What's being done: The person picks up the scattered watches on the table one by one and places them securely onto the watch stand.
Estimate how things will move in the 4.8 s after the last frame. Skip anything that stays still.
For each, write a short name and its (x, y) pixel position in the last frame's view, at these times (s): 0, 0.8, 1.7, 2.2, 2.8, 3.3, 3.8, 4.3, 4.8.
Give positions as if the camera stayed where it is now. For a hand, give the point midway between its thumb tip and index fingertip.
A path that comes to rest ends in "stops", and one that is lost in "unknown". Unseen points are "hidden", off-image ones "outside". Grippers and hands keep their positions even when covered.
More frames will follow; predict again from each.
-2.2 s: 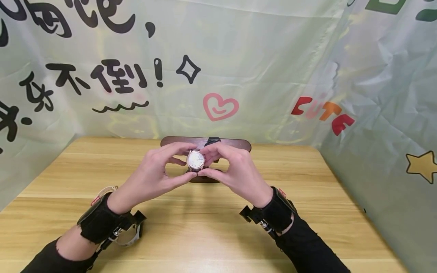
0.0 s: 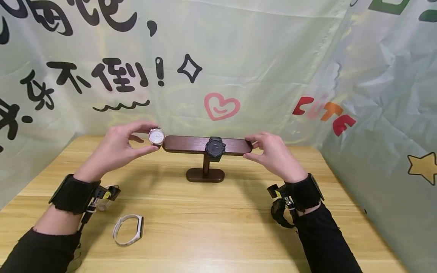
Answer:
white-faced watch with dark strap: (156, 136) (165, 141) (168, 141) (170, 142) (175, 142) (178, 142) (184, 142) (192, 143) (196, 143)
left hand: (161, 138) (169, 143) (173, 144) (176, 145) (181, 145) (182, 144) (189, 144) (196, 145) (201, 145)

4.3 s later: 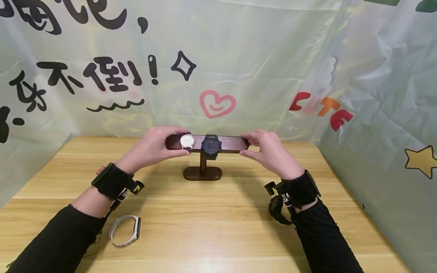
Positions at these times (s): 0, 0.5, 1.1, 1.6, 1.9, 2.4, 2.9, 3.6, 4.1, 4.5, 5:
left hand: (192, 144) (197, 144) (197, 144) (200, 144) (200, 144) (196, 144) (188, 147) (173, 150) (164, 156) (160, 165) (159, 185)
right hand: (245, 146) (245, 146) (245, 146) (245, 147) (245, 147) (245, 147) (245, 145) (240, 148) (235, 153) (227, 161) (213, 183)

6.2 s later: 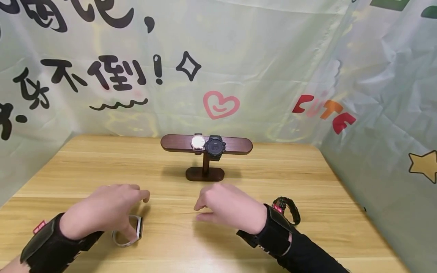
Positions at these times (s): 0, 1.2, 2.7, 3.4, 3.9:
white fitness band with black screen: (133, 231) (136, 227) (155, 199) (169, 179) (179, 172)
left hand: (144, 224) (137, 235) (160, 204) (173, 181) (183, 176)
right hand: (200, 218) (195, 234) (191, 229) (188, 204) (192, 188)

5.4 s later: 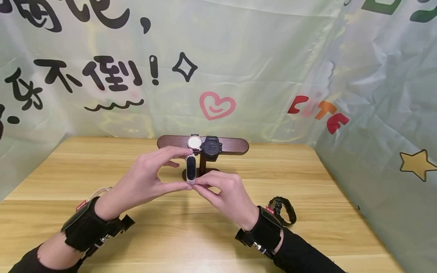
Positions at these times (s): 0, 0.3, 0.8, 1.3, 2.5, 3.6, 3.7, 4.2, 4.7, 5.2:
white fitness band with black screen: (191, 168) (195, 163) (212, 148) (240, 130) (256, 144) (244, 148) (242, 148) (234, 147) (226, 147) (225, 147)
left hand: (193, 171) (191, 167) (173, 148) (168, 146) stops
right hand: (196, 188) (199, 183) (217, 167) (244, 148) (261, 158) (249, 162) (247, 162) (239, 162) (231, 161) (230, 161)

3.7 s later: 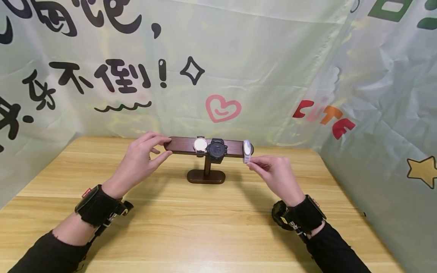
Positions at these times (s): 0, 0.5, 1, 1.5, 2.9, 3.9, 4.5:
white fitness band with black screen: (247, 150) (238, 149) (231, 148) stops
left hand: (173, 147) (173, 147) (173, 147) (173, 147) (175, 151) (192, 172) (196, 178)
right hand: (252, 165) (244, 164) (236, 163) (235, 163) (263, 188) (280, 213) (282, 216)

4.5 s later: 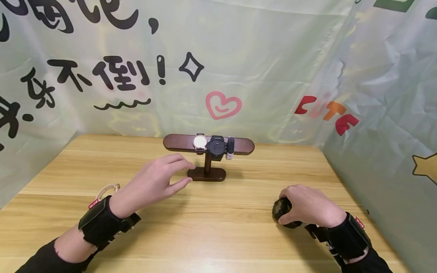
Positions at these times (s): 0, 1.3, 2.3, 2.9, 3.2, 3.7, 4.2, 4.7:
chunky black digital watch: (284, 212) (259, 194) (238, 175) (224, 162) (217, 159) (206, 158) (202, 157) (199, 155)
left hand: (195, 176) (197, 178) (201, 183) (208, 183) (207, 181) (203, 180) (200, 178) (196, 174)
right hand: (283, 214) (261, 195) (241, 178) (227, 165) (220, 162) (208, 161) (204, 159) (209, 157)

